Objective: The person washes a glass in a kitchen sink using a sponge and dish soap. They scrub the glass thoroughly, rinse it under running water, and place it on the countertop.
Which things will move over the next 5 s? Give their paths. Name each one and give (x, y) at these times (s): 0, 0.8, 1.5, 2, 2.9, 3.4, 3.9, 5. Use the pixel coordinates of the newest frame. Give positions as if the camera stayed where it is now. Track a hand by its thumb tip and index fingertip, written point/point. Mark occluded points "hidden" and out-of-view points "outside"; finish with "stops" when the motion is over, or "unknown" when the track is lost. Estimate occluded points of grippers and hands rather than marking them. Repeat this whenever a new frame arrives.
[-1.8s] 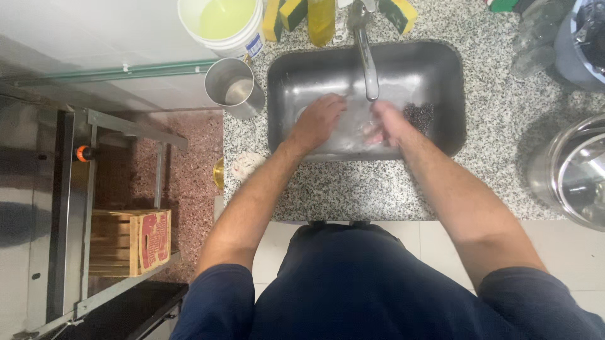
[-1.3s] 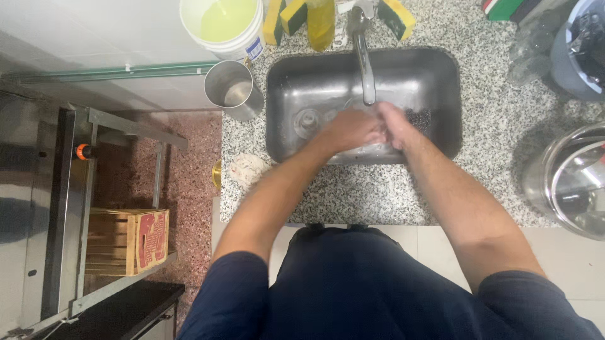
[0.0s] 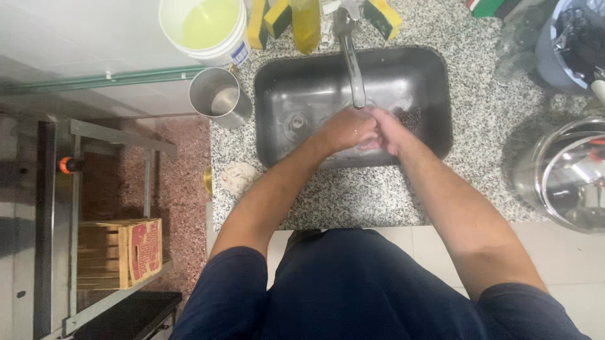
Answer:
large clear glass: (369, 125) (302, 124) (368, 117) (369, 117) (347, 117) (352, 120) (361, 124) (347, 116)
left hand: (382, 138)/(387, 128) (320, 149)/(310, 146) (369, 116)/(367, 116) (368, 97)/(373, 104) (329, 123)/(335, 111) (336, 120)/(341, 108) (383, 139)/(373, 133) (329, 93)/(333, 105)
right hand: (361, 105)/(363, 111) (376, 84)/(370, 88) (386, 101)/(375, 114) (374, 98)/(377, 94) (357, 110)/(354, 115) (364, 111)/(358, 117) (364, 105)/(356, 116) (360, 91)/(347, 107)

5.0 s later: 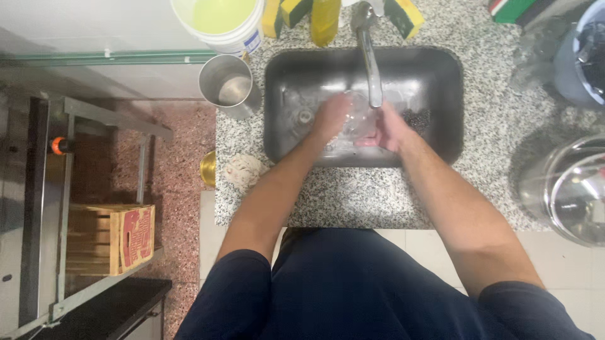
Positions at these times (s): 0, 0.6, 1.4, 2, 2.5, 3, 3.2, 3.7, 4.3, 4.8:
large clear glass: (358, 117) (360, 124) (359, 122) (367, 127) (366, 129) (368, 129) (373, 124) (385, 118) (353, 123) (358, 128)
left hand: (342, 92)/(345, 105) (373, 162)/(365, 148) (344, 116)/(347, 104) (392, 145)/(385, 137) (382, 156)/(376, 144) (394, 148)/(383, 141) (379, 114)/(379, 118) (359, 99)/(368, 113) (371, 143)/(365, 135) (348, 118)/(353, 110)
right hand: (375, 92)/(359, 107) (366, 110)/(369, 106) (374, 110)/(375, 111) (370, 111)/(371, 112) (367, 109)/(367, 108) (375, 109)/(375, 108) (382, 101)/(381, 105) (382, 106)/(403, 94) (361, 110)/(355, 117) (371, 111)/(366, 118)

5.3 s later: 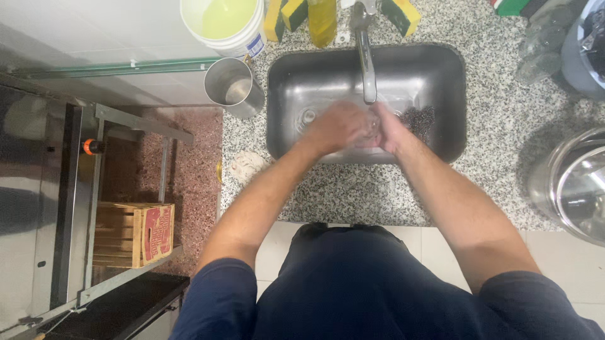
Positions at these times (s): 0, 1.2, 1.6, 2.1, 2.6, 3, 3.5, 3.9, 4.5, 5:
large clear glass: (363, 125) (367, 126) (373, 120) (364, 102) (363, 123) (367, 129) (377, 122) (377, 120) (368, 118) (386, 116)
left hand: (370, 133)/(368, 126) (386, 147)/(374, 144) (385, 122)/(378, 126) (326, 102)/(333, 111) (370, 110)/(365, 118) (400, 160)/(390, 144) (373, 145)/(367, 141) (388, 141)/(386, 133) (371, 137)/(370, 123) (377, 103)/(380, 108)
right hand: (375, 103)/(374, 110) (367, 109)/(371, 111) (382, 93)/(379, 107) (342, 87)/(348, 88) (372, 96)/(357, 118) (368, 104)/(372, 108) (379, 101)/(387, 100) (378, 104)/(382, 104) (371, 103)/(372, 109) (404, 90)/(397, 97)

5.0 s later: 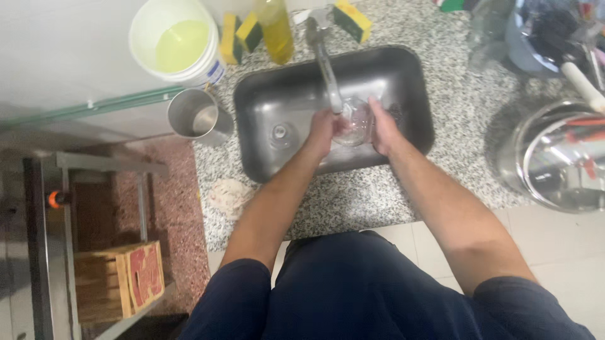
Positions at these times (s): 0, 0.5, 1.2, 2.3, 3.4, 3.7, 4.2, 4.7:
large clear glass: (354, 122) (357, 107) (323, 119) (339, 129) (344, 127) (353, 115) (330, 126) (333, 129)
left hand: (342, 110)/(346, 115) (338, 107)/(344, 113) (343, 151)/(331, 144) (322, 142)/(327, 129) (329, 108)/(330, 113) (323, 105)/(329, 116) (311, 100)/(319, 112) (329, 112)/(341, 117)
right hand: (365, 96)/(360, 102) (345, 96)/(368, 89) (316, 109)/(320, 113) (335, 106)/(344, 112) (358, 105)/(366, 116) (354, 96)/(363, 100) (339, 113)/(340, 108) (342, 101)/(337, 116)

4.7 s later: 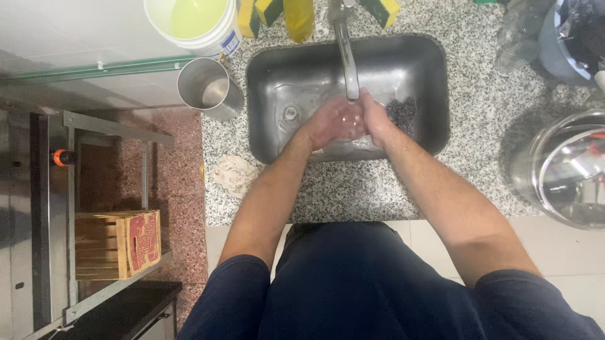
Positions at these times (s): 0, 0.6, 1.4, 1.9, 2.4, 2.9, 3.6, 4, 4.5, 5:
large clear glass: (347, 120) (351, 121) (341, 123) (349, 121) (350, 120) (364, 106) (478, 92) (505, 105) (498, 107) (497, 108)
small clear glass: (289, 116) (289, 116) (289, 116) (289, 116) (295, 116) (309, 112) (342, 109) (348, 112) stops
left hand: (345, 102)/(356, 109) (361, 105)/(359, 113) (350, 103)/(353, 112) (341, 123)/(339, 109) (300, 117)/(299, 111) (302, 94)/(306, 96) (338, 102)/(342, 110) (344, 104)/(339, 110) (341, 106)/(338, 110) (342, 111)/(341, 114)
right hand: (360, 92)/(352, 107) (359, 97)/(353, 102) (348, 120)/(355, 99) (357, 105)/(361, 107) (361, 102)/(356, 107) (363, 121)/(383, 85) (457, 110)/(463, 69) (491, 124)/(498, 85) (466, 127)/(492, 92) (462, 132)/(490, 100)

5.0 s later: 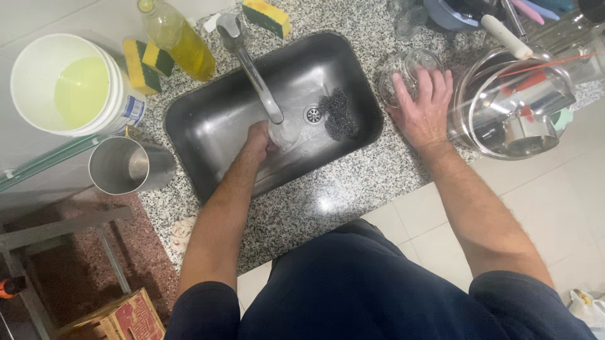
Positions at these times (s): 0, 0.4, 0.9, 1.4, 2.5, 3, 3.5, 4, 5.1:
large clear glass: (408, 77) (408, 72) (420, 59) stops
small clear glass: (283, 131) (285, 128) (285, 129) (269, 135) (271, 138) (273, 143) (265, 132) (284, 137) (280, 142)
left hand: (275, 128)/(274, 132) (273, 122)/(280, 127) (283, 117)/(289, 121) (254, 138)/(255, 123) (290, 144)/(281, 138) (271, 151)/(273, 137) (261, 145)/(259, 128) (274, 116)/(281, 116) (296, 129)/(289, 122)
right hand: (389, 109)/(398, 78) (393, 98)/(396, 79) (317, 132)/(319, 115) (277, 134)/(276, 120) (272, 121)/(271, 127) (280, 117)/(273, 126) (265, 104)/(256, 114) (274, 107)/(282, 118) (280, 117)/(276, 126)

